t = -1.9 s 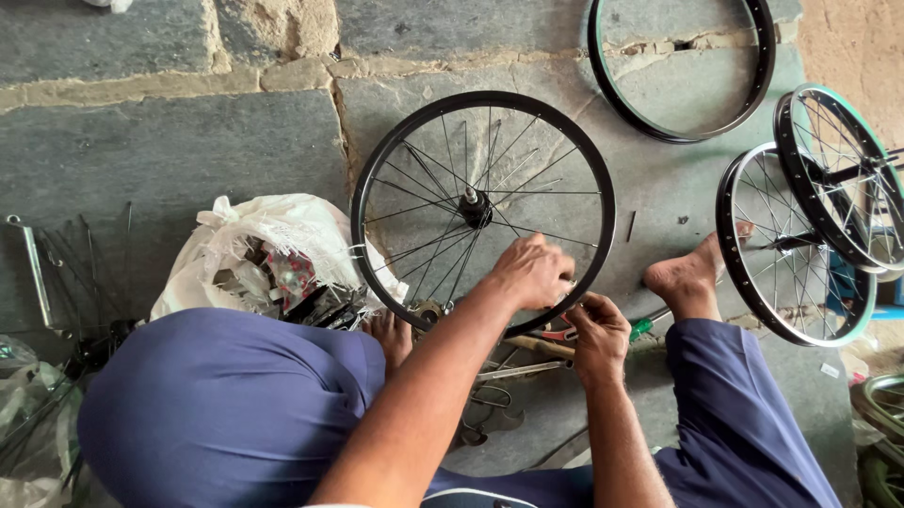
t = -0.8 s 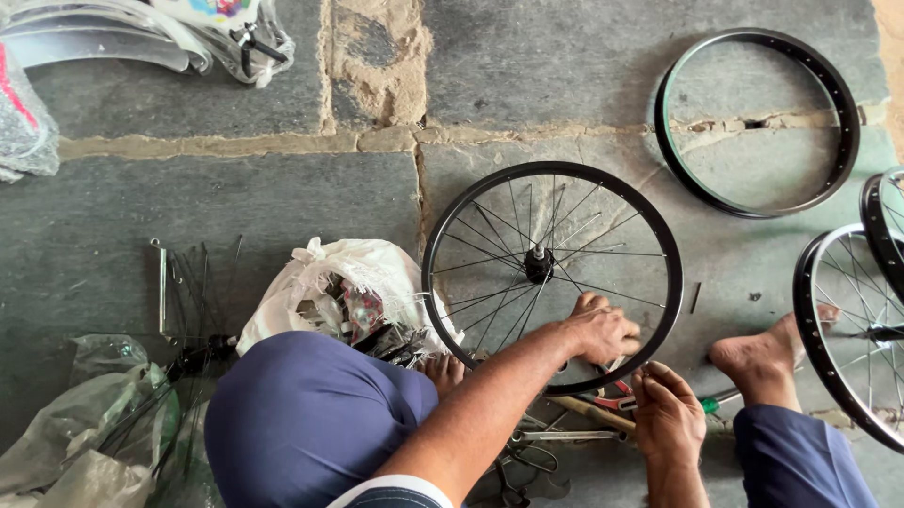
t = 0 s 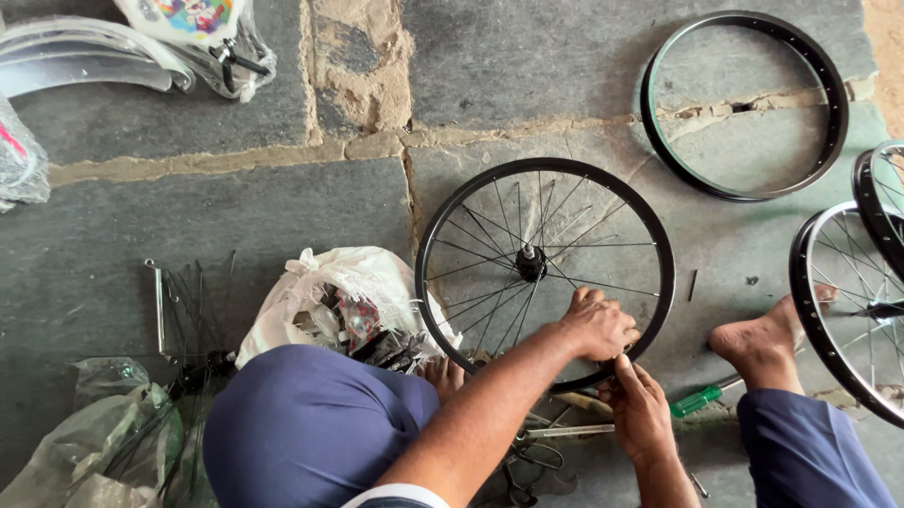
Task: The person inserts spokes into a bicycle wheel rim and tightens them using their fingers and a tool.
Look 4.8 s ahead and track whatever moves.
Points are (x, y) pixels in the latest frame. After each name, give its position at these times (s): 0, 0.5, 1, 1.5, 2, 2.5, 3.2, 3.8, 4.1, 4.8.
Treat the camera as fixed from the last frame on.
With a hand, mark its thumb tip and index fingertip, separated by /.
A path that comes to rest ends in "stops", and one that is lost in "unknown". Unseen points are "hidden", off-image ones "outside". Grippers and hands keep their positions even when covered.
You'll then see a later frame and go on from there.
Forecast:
left hand: (635, 336)/(627, 338) (477, 177)/(458, 168) (455, 213)/(446, 202) (450, 197)/(439, 186) (548, 279)/(532, 276) (509, 242)/(517, 244) (544, 285)/(528, 274) (544, 310)/(551, 322) (542, 315)/(538, 315) (551, 342)/(526, 339)
right hand: (625, 360)/(610, 361) (634, 368)/(614, 375) (637, 365)/(618, 368) (638, 360)/(614, 367) (596, 359)/(580, 379) (588, 360)/(567, 379) (597, 358)/(576, 376) (565, 365)/(563, 388) (587, 363)/(563, 388) (592, 355)/(567, 379)

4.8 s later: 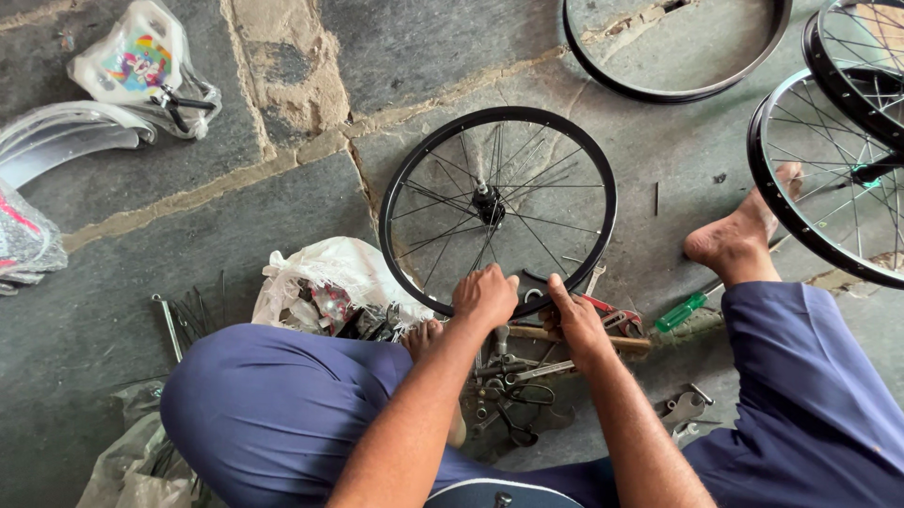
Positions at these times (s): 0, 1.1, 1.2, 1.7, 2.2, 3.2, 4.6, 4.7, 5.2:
left hand: (516, 278)/(496, 282) (582, 251)/(582, 259) (583, 249)/(583, 257) (584, 246)/(586, 261) (585, 243)/(588, 254) (580, 239)/(587, 259) (580, 248)/(585, 266) (580, 248)/(583, 266) (575, 244)/(569, 261)
right hand: (555, 280)/(543, 310) (625, 263)/(626, 263) (628, 260)/(628, 263) (596, 260)/(597, 253) (598, 268)/(600, 261) (601, 264)/(603, 258) (589, 271)/(592, 270) (591, 272)/(593, 271) (592, 265)/(595, 262)

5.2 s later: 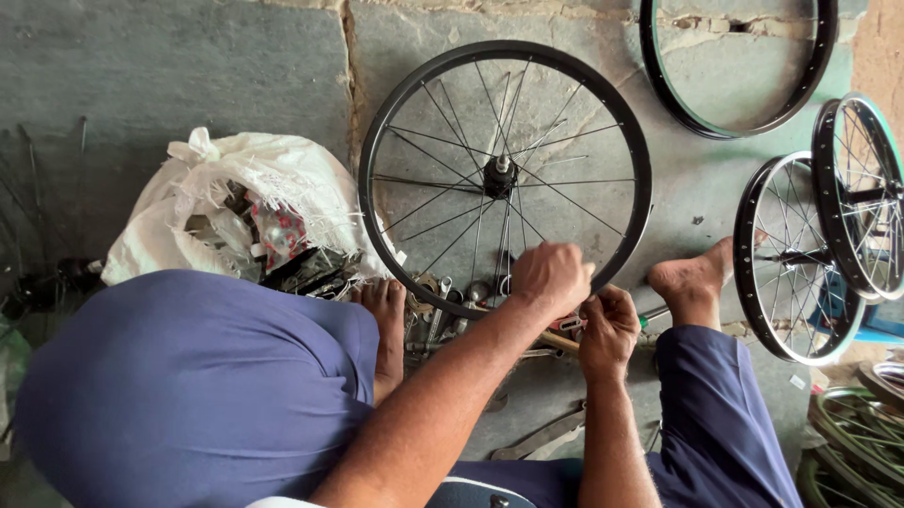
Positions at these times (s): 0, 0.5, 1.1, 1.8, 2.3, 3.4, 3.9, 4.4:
partly laced black bicycle wheel: (504, 181) (502, 192) (512, 194) (512, 195) (512, 194) (513, 198) (510, 186) (520, 188)
left hand: (587, 269)/(569, 280) (577, 291)/(572, 281) (582, 286)/(575, 287) (582, 287)/(572, 289) (581, 283)/(569, 289) (591, 280)/(573, 279) (536, 286)/(529, 281) (539, 289)/(533, 282)
right hand: (590, 294)/(594, 291) (582, 297)/(588, 288) (585, 301)/(588, 292) (584, 303)/(587, 293) (594, 318)/(596, 300) (579, 309)/(579, 317) (577, 309)/(577, 299) (584, 307)/(582, 296)

